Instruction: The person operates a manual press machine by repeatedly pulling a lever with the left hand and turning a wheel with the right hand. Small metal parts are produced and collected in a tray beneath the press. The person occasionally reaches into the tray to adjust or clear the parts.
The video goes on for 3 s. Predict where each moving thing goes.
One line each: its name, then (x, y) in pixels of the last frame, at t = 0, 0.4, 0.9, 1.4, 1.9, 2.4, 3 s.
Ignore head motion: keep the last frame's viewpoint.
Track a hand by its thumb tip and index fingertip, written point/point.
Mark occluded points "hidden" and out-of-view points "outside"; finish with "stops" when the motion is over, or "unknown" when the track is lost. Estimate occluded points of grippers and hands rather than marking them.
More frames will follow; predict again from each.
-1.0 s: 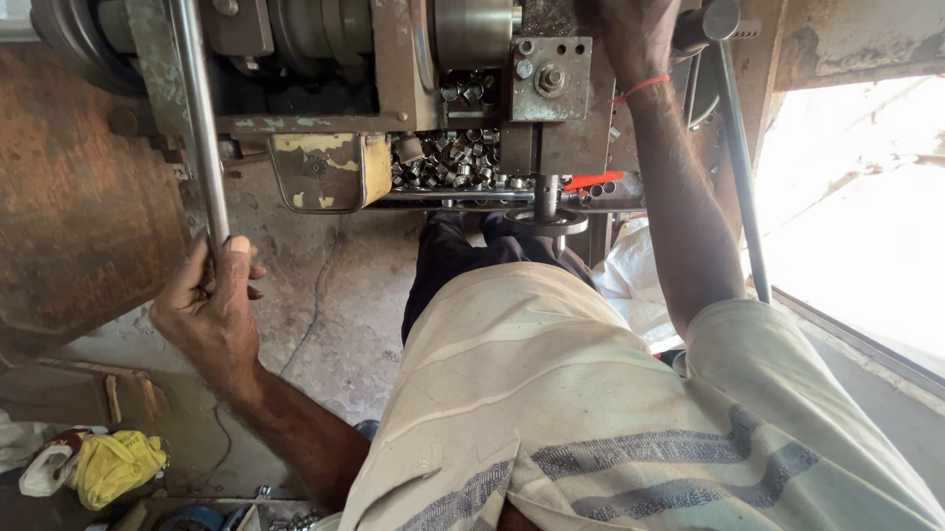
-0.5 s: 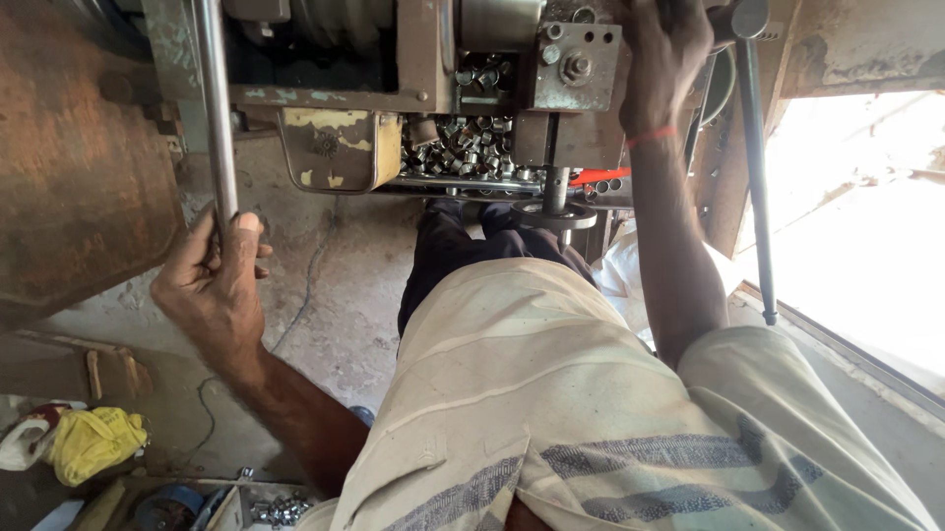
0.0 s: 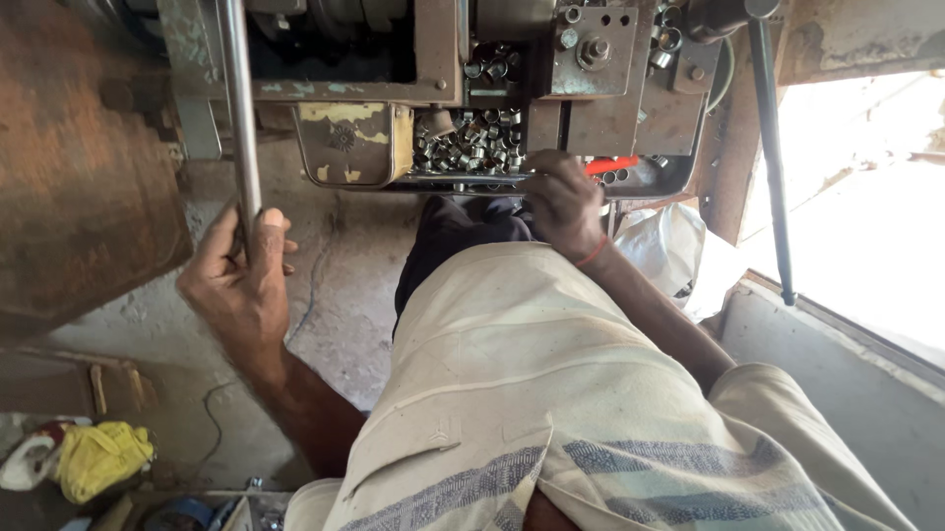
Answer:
long steel lever with ball end: (242, 111) (261, 117) (257, 99) (236, 77) (234, 80) (221, 90) (235, 152)
left hand: (276, 217)/(250, 191) (281, 237)/(262, 195) (273, 240)/(245, 185) (258, 238)/(233, 181) (253, 239)/(231, 184) (245, 238)/(226, 185) (369, 195)/(407, 197)
right hand: (535, 184)/(527, 182) (501, 149)/(479, 106) (487, 108)/(474, 65) (483, 85)/(473, 50) (492, 111)/(472, 63) (467, 87)/(463, 76) (475, 97)/(461, 54)

